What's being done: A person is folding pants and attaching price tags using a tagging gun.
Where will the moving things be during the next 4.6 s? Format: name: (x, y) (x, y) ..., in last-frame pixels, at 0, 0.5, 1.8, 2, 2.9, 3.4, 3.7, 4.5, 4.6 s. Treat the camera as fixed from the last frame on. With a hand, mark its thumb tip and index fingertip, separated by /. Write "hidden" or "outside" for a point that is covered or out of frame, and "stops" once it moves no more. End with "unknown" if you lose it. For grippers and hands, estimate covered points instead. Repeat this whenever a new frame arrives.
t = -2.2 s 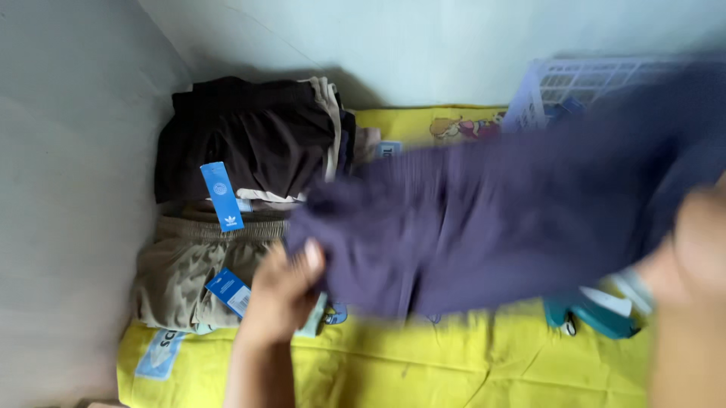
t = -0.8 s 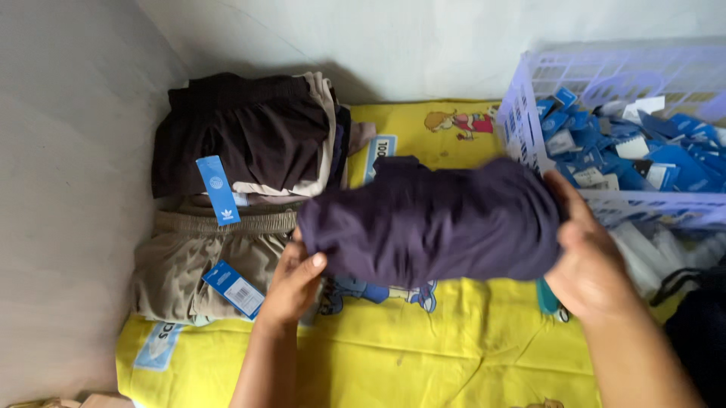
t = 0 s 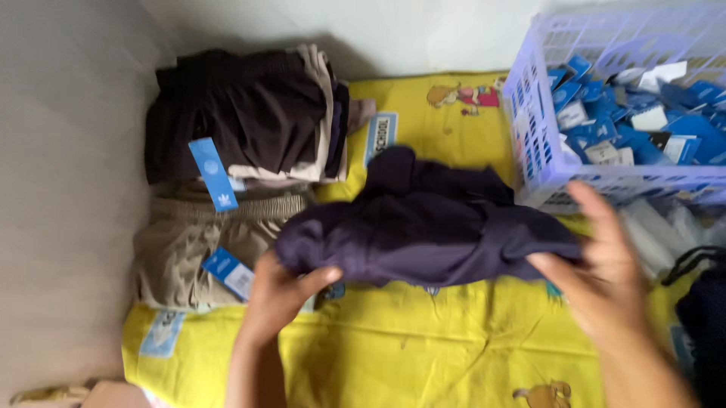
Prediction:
dark purple pants: (425, 230) (431, 258) (419, 243) stops
left hand: (341, 279)/(331, 252) (322, 217)/(321, 185) (361, 197)/(324, 182) (356, 176)/(346, 165) (368, 230)/(367, 222) (366, 233)/(373, 228) (381, 231)/(376, 228) stops
right hand: (538, 268)/(574, 195) (570, 161)/(584, 102) (474, 216)/(489, 182) (472, 197)/(472, 169) (410, 251)/(404, 217) (399, 247)/(393, 224) (401, 247)/(396, 224) (580, 146)/(585, 155) (565, 156)/(582, 169)

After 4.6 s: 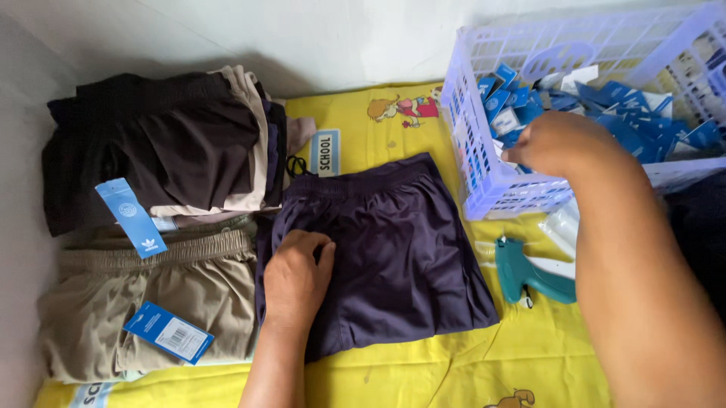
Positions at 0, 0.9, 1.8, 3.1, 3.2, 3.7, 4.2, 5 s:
white price tag: hidden (505, 134) (372, 245) (369, 243) (368, 242) (368, 243) (374, 238) (394, 219)
left hand: (331, 254)/(329, 252) (330, 255)/(327, 250) (328, 250)/(331, 246) (337, 251)/(333, 245) (331, 245)/(330, 240) (336, 249)/(323, 236) (346, 250)/(328, 236) (321, 255)/(321, 239)
right hand: (505, 161)/(523, 172) (515, 161)/(519, 147) (385, 252)/(383, 259) (373, 255)/(373, 263) (373, 254)/(372, 263) (374, 254)/(372, 262) (373, 248)/(361, 250) (370, 251)/(385, 244)

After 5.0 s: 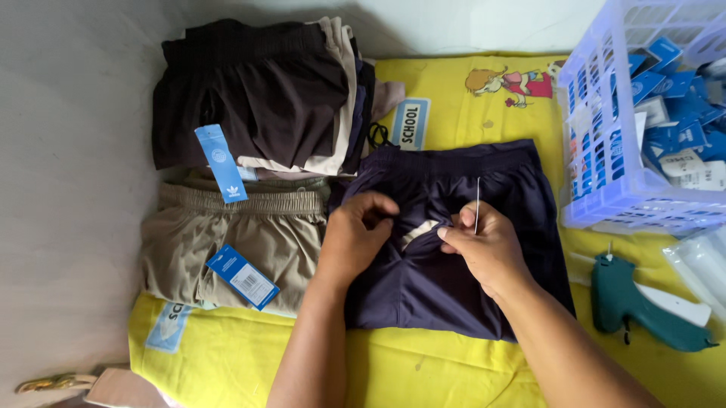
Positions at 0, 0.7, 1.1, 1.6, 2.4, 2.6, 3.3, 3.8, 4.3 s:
white price tag: (478, 205) (474, 208) (472, 210) (447, 220) (433, 233) (433, 231) (445, 243) stops
teal tagging gun: (641, 306) (641, 306) (641, 306) (641, 306) (641, 306) (641, 306) (628, 302) (626, 295) (558, 292)
left hand: (395, 230)/(397, 214) (413, 229)/(416, 227) (420, 232)/(417, 229) (414, 225)/(422, 225) (411, 227)/(419, 226) (410, 226)/(417, 225) (421, 231)/(417, 229) stops
right hand: (443, 235)/(462, 231) (442, 239)/(461, 234) (442, 240)/(460, 237) (434, 242)/(449, 237) (434, 237)/(440, 233) (431, 235)/(440, 232) (625, 324)/(636, 282) (642, 337)/(654, 276) (551, 305)/(525, 277)

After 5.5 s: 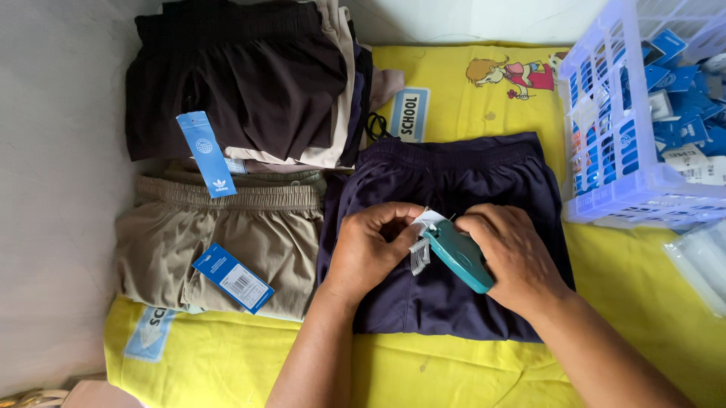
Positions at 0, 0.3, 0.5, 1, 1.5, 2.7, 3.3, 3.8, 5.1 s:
dark purple pants: (448, 238) (448, 236) (449, 236) (448, 237) (450, 235) (450, 239) (456, 238) (456, 238) (503, 326)
white price tag: (431, 219) (432, 220) (434, 223) hidden hidden (440, 234) (443, 232) (443, 232) (427, 281)
teal tagging gun: (458, 255) (455, 254) (455, 255) (457, 253) (457, 255) (494, 258) (619, 287) (638, 291) (624, 293)
left hand: (426, 235)/(428, 219) (422, 236)/(429, 221) (425, 244)/(434, 226) (420, 257)/(441, 219) (419, 266)/(445, 218) (417, 228)/(423, 215) (405, 214)/(397, 202) (357, 232)/(329, 213) (379, 335)/(401, 318)
right hand: (473, 261)/(455, 233) (471, 261)/(453, 233) (469, 262)/(453, 232) (469, 257)/(459, 229) (462, 260)/(466, 237) (490, 266)/(493, 239) (634, 315)/(635, 266) (634, 316)/(647, 275) (607, 324)/(568, 292)

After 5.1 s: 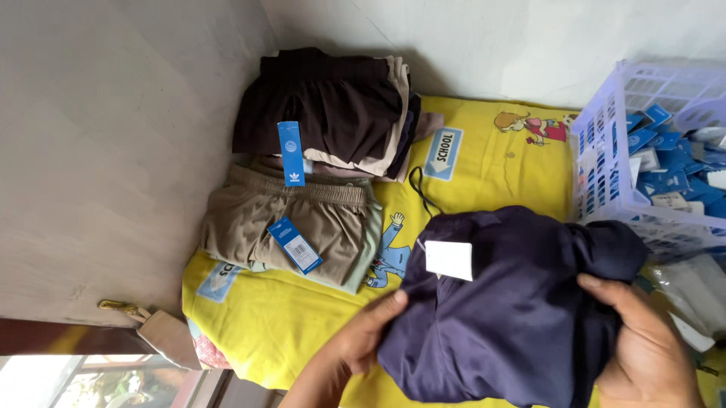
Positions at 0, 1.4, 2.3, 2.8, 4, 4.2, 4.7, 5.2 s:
dark purple pants: (505, 304) (279, 228) (281, 225) (286, 222) (314, 203) stops
white price tag: (448, 260) (214, 214) hidden hidden hidden hidden hidden hidden
left hand: (405, 300)/(422, 301) (220, 227)/(207, 196) (297, 219)/(272, 179) (301, 215)/(273, 177) (267, 189)/(252, 170) (292, 183)/(293, 188) (587, 315)/(594, 313) (656, 343)/(668, 341)
right hand: (579, 288)/(555, 271) (330, 253)/(345, 225) (307, 243)/(320, 201) (286, 260)/(308, 213) (437, 314)/(457, 271) (518, 311)/(525, 297) outside outside

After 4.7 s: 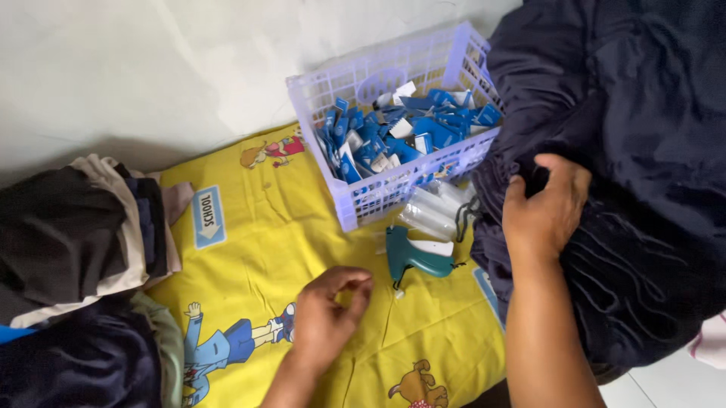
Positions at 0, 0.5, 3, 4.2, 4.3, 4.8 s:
dark purple pants: (556, 187) (554, 193) (243, 276) (292, 314) (293, 315) (259, 265)
left hand: (367, 293)/(371, 287) (415, 280)/(420, 273) (74, 407)/(88, 380) (231, 390)/(226, 394) (270, 401)/(266, 373) (140, 287)/(150, 262)
right hand: (520, 191)/(542, 168) (528, 193)/(537, 173) (388, 204)/(373, 224) (296, 346)/(291, 358) (296, 359)/(284, 360) (277, 176)/(268, 158)

